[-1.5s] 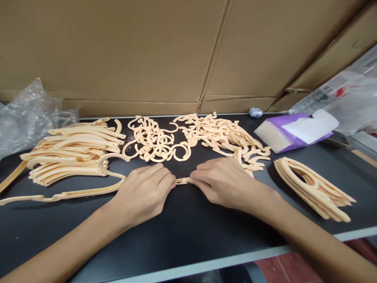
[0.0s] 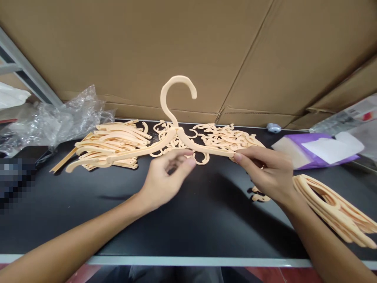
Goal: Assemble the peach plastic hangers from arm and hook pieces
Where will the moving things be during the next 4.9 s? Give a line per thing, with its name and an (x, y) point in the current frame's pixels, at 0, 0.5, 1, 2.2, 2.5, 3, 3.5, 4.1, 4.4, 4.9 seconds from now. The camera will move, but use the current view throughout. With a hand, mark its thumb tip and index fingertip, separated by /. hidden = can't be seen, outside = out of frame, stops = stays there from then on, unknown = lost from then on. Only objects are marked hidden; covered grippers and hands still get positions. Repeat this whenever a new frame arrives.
peach folding hanger: (178, 135) (173, 136) (165, 130) (209, 132) (209, 133) (207, 135) (183, 160) (201, 167) (204, 168) (200, 166)
left hand: (193, 162)/(194, 159) (178, 142)/(180, 136) (169, 136)/(167, 131) (176, 139)/(173, 136) (156, 121)/(151, 117) (161, 126)/(157, 124) (183, 147)/(181, 153) (199, 175)/(195, 173) (196, 164)/(193, 169) (191, 159)/(187, 168)
right hand: (235, 156)/(233, 162) (229, 156)/(228, 163) (242, 158)/(235, 157) (219, 162)/(212, 159) (220, 160)/(213, 157) (222, 159)/(214, 156) (206, 180)/(196, 181) (208, 185)/(208, 185) (206, 183)/(205, 182) (205, 179)/(208, 185)

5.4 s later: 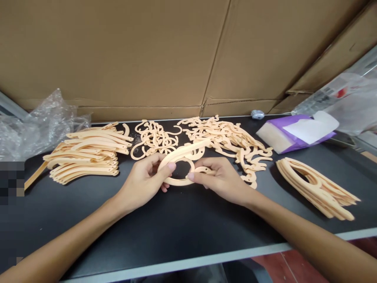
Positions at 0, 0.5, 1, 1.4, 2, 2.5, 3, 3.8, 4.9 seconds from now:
peach folding hanger: (183, 165) (183, 166) (186, 166) (186, 164) (181, 163) (181, 165) (179, 169) (320, 177) (308, 179)
left hand: (177, 165)/(172, 173) (174, 163)/(171, 176) (179, 171)/(173, 179) (185, 180)/(177, 184) (178, 167)/(172, 152) (186, 189)/(175, 150) (180, 188)/(176, 152) (176, 173)/(174, 148) (147, 166)/(152, 159)
right hand: (188, 176)/(191, 181) (189, 178)/(195, 184) (192, 179)/(192, 180) (193, 176)/(192, 175) (191, 172)/(194, 176) (189, 172)/(194, 179) (194, 186)/(194, 147) (321, 184)/(328, 167) (288, 172)/(302, 150)

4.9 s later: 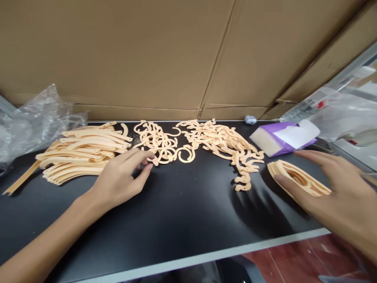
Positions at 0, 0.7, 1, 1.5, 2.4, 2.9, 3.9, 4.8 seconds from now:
peach hanger arm: (82, 173) (82, 173) (82, 173) (86, 173) (145, 182) (147, 179) (143, 180) (148, 183)
peach hanger hook: hidden (182, 153) (182, 159) (196, 148) (194, 182) (188, 179) (190, 174) (190, 181)
left hand: (149, 165)/(154, 159) (157, 177)/(165, 171) (148, 171)/(158, 168) (103, 172)/(115, 175) (163, 186)/(172, 187) (164, 185)/(177, 183) (144, 181)/(150, 178) (156, 189)/(167, 190)
right hand: (281, 173)/(292, 153) (186, 165)/(181, 160) (182, 164)/(177, 163) (197, 150)/(192, 149) (187, 178)/(184, 183) (185, 176)/(178, 181) (189, 173)/(182, 178) (190, 181)/(184, 187)

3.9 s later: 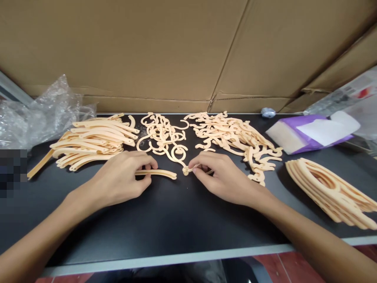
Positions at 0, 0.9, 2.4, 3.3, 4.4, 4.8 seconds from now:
peach hanger arm: (148, 172) (152, 176) (145, 175) (153, 180) (147, 169) (149, 163)
peach hanger hook: (197, 169) (196, 176) (196, 167) (202, 155) (197, 160) (193, 169)
left hand: (150, 173)/(156, 171) (161, 182)/(172, 184) (166, 176)/(170, 176) (168, 181)/(173, 181) (162, 181)/(171, 181) (155, 178)/(169, 177)
right hand: (196, 168)/(189, 172) (196, 176)/(190, 182) (194, 171)/(184, 169) (213, 153)/(193, 151) (185, 172)/(181, 163) (183, 180)/(189, 185)

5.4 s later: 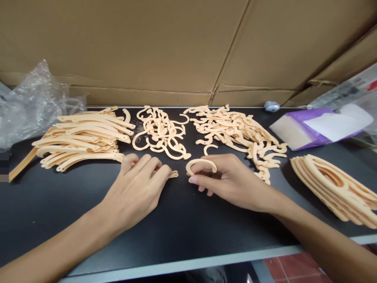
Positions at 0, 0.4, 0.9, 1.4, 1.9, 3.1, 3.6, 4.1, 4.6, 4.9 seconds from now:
peach hanger arm: (150, 169) (156, 176) (156, 176) (156, 175) (153, 169) (78, 119) (82, 118) (131, 150) (134, 157) (132, 164)
peach hanger hook: (199, 165) (191, 160) (188, 162) (186, 165) (175, 155) (111, 55) (112, 64) (176, 114) (140, 126) (157, 128)
peach hanger arm: hidden (91, 157) (91, 157) (91, 157) (91, 157) hidden (143, 156) (186, 145) (200, 141) (200, 141)
left hand: (166, 172)/(165, 178) (168, 183)/(172, 187) (165, 184)/(171, 191) (173, 183)/(174, 188) (164, 173)/(164, 177) (103, 126)/(114, 101) (98, 119)/(110, 100) (147, 153)/(155, 147) (152, 161)/(155, 155) (157, 163)/(159, 153)
right hand: (191, 178)/(195, 185) (189, 183)/(187, 164) (189, 187)/(185, 165) (194, 182)/(179, 169) (251, 121)/(228, 129) (140, 168)/(142, 167) (124, 156)/(133, 156) (200, 136)/(199, 139) (213, 129)/(213, 134) (215, 130)/(214, 134)

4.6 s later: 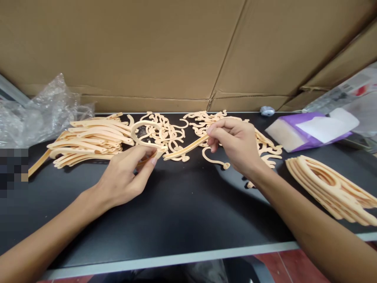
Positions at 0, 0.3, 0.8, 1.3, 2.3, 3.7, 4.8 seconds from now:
peach hanger arm: (138, 157) (136, 163) (137, 166) (140, 165) (139, 174) (133, 181) (135, 167)
peach hanger hook: (144, 130) (159, 132) (157, 137) (171, 161) (169, 172) (163, 162) (165, 147)
peach hanger arm: (197, 143) (197, 143) (196, 147) (209, 145) (207, 156) (198, 153) (190, 179)
left hand: (155, 161)/(157, 156) (159, 163)/(160, 155) (161, 165)/(161, 166) (161, 171)/(169, 166) (163, 178)/(171, 174) (163, 177)/(160, 185) (165, 170)/(162, 174)
right hand: (209, 132)/(209, 137) (210, 133)/(209, 137) (180, 151)/(185, 155) (185, 153)/(186, 155) (183, 160)/(183, 168) (180, 162)/(184, 170) (221, 126)/(220, 131)

